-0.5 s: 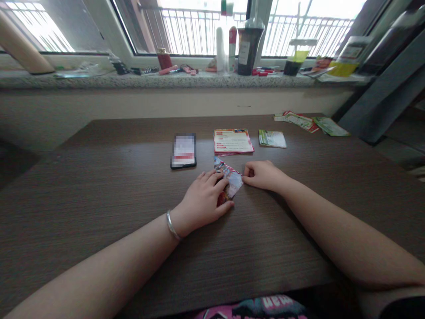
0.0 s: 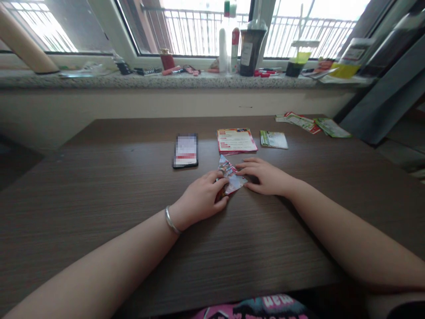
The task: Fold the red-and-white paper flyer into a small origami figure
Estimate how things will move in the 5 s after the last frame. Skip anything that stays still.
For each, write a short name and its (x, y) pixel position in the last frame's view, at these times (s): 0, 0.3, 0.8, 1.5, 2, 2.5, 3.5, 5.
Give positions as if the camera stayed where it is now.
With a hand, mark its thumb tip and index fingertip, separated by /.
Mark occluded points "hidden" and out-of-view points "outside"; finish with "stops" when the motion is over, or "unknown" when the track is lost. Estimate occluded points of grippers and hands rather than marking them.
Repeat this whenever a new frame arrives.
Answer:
red-and-white paper flyer: (232, 178) (235, 181) (235, 181) (238, 179) (235, 180) (235, 181) (232, 174) (240, 185)
left hand: (227, 198)/(230, 184) (226, 199)/(233, 188) (233, 209)/(234, 184) (223, 188)/(227, 171) (225, 187)/(227, 173) (227, 184)/(227, 175) (224, 183)/(221, 178) (226, 189)/(223, 193)
right hand: (246, 186)/(236, 176) (252, 190)/(237, 180) (246, 184)/(242, 183) (251, 173)/(246, 175) (241, 172)/(241, 173) (241, 169)/(243, 174) (238, 178)/(237, 177) (240, 171)/(241, 170)

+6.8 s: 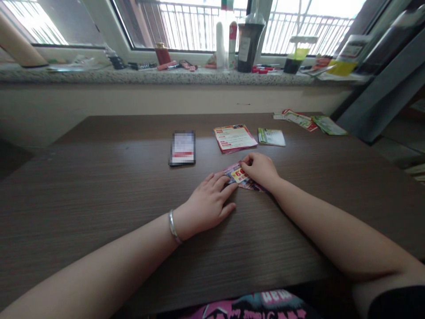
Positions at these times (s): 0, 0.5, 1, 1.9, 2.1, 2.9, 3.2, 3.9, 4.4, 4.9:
red-and-white paper flyer: (239, 176) (238, 176) (237, 175) (239, 175) (239, 174) (240, 175) (238, 177) (235, 175) (235, 178) (228, 174)
left hand: (236, 206)/(239, 186) (236, 205)/(236, 184) (234, 204)/(236, 183) (232, 202)/(231, 184) (232, 203)/(232, 183) (223, 191)/(222, 177) (220, 186)/(221, 176) (217, 182)/(222, 164) (223, 190)/(230, 182) (215, 180)/(221, 181)
right hand: (242, 164)/(243, 165) (243, 163)/(243, 165) (243, 162)/(244, 165) (242, 162)/(244, 165) (242, 162)/(244, 165) (242, 162)/(239, 160) (241, 168)/(240, 159) (247, 164)/(245, 166) (248, 167)/(244, 171) (250, 175)/(246, 177)

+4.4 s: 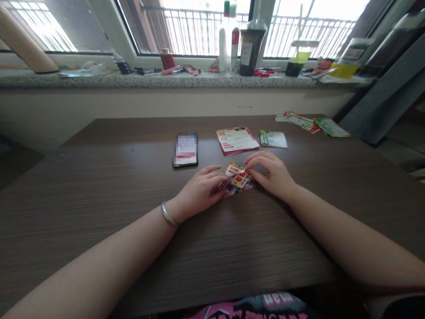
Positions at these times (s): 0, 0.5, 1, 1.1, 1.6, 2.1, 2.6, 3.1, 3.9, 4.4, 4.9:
red-and-white paper flyer: (236, 179) (230, 175) (231, 179) (232, 179) (234, 175) (232, 183) (229, 179) stops
left hand: (226, 190)/(232, 183) (217, 181)/(223, 182) (222, 192)/(231, 182) (221, 191)/(231, 183) (225, 192)/(229, 189) (219, 189)/(232, 190) (240, 213)/(237, 183) (237, 203)/(234, 183) (225, 188)/(221, 192) (219, 186)/(216, 190) (218, 185)/(214, 188)
right hand: (249, 169)/(245, 172) (252, 176)/(248, 178) (253, 183)/(246, 187) (253, 184)/(246, 190) (250, 195)/(246, 197) (252, 187)/(246, 187) (251, 188)/(249, 189) (248, 190)/(247, 192) (247, 189)/(243, 188) (244, 189)/(238, 190) (243, 186)/(234, 186)

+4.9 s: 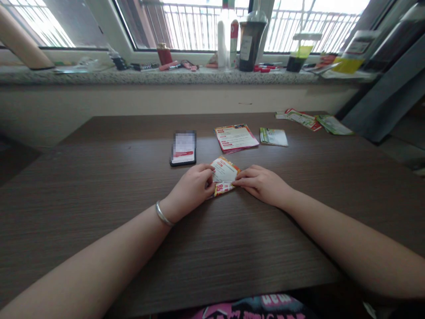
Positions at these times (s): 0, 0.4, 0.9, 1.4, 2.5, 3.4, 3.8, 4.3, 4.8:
red-and-white paper flyer: (224, 175) (226, 172) (226, 169) stops
left hand: (215, 184)/(211, 187) (219, 183)/(223, 185) (221, 188)/(223, 186) (220, 186)/(223, 183) (222, 191)/(227, 179) (225, 193)/(231, 178) (227, 195)/(233, 181) stops
right hand: (241, 186)/(232, 186) (244, 186)/(232, 183) (246, 183)/(233, 181) (245, 182)/(233, 179) (246, 183)/(241, 182) (245, 187)/(239, 184) (245, 189)/(235, 184) (246, 187)/(237, 185) (252, 184)/(241, 183)

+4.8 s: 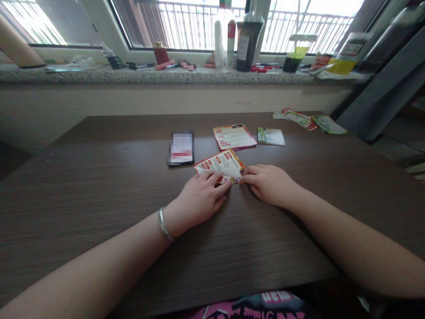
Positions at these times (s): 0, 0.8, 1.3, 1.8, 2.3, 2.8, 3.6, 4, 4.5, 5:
left hand: (226, 196)/(232, 183) (225, 196)/(232, 183) (226, 196)/(233, 184) (226, 196)/(233, 183) (225, 197)/(232, 184) (226, 196)/(232, 183) (227, 196)/(232, 183) (223, 196)/(231, 184) (208, 195)/(223, 184) (197, 194)/(219, 186)
right hand: (250, 184)/(239, 183) (262, 179)/(255, 185) (253, 177)/(249, 172) (253, 180)/(248, 168) (261, 180)/(252, 168) (244, 187)/(233, 185) (244, 189)/(234, 186) stops

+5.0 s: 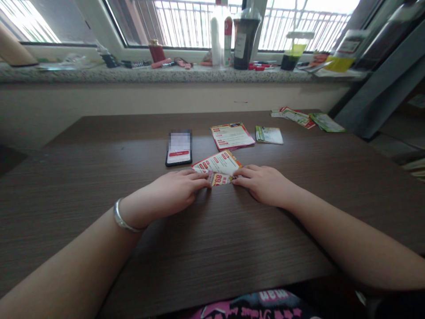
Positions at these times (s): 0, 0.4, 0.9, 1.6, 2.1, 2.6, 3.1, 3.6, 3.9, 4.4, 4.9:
red-and-white paper flyer: (220, 168) (222, 168) (226, 167) (227, 167) (228, 168) (231, 169) (236, 182) (226, 197) (228, 191) (235, 175) (234, 174)
left hand: (194, 192)/(216, 184) (186, 191)/(208, 190) (206, 198)/(219, 182) (210, 193)/(217, 185) (207, 192)/(216, 184) (207, 190)/(212, 186) (209, 185)/(213, 186) (213, 189)/(216, 182) (218, 192)/(219, 171) (219, 193)/(223, 183) (218, 190)/(223, 180)
right hand: (244, 186)/(233, 183) (246, 186)/(235, 184) (244, 187)/(234, 182) (254, 185)/(242, 185) (267, 180)/(262, 186) (267, 174)/(265, 181) (270, 159)/(261, 160) (247, 187)/(235, 188) (244, 204)/(230, 192) (240, 197)/(233, 174) (243, 197)/(234, 191)

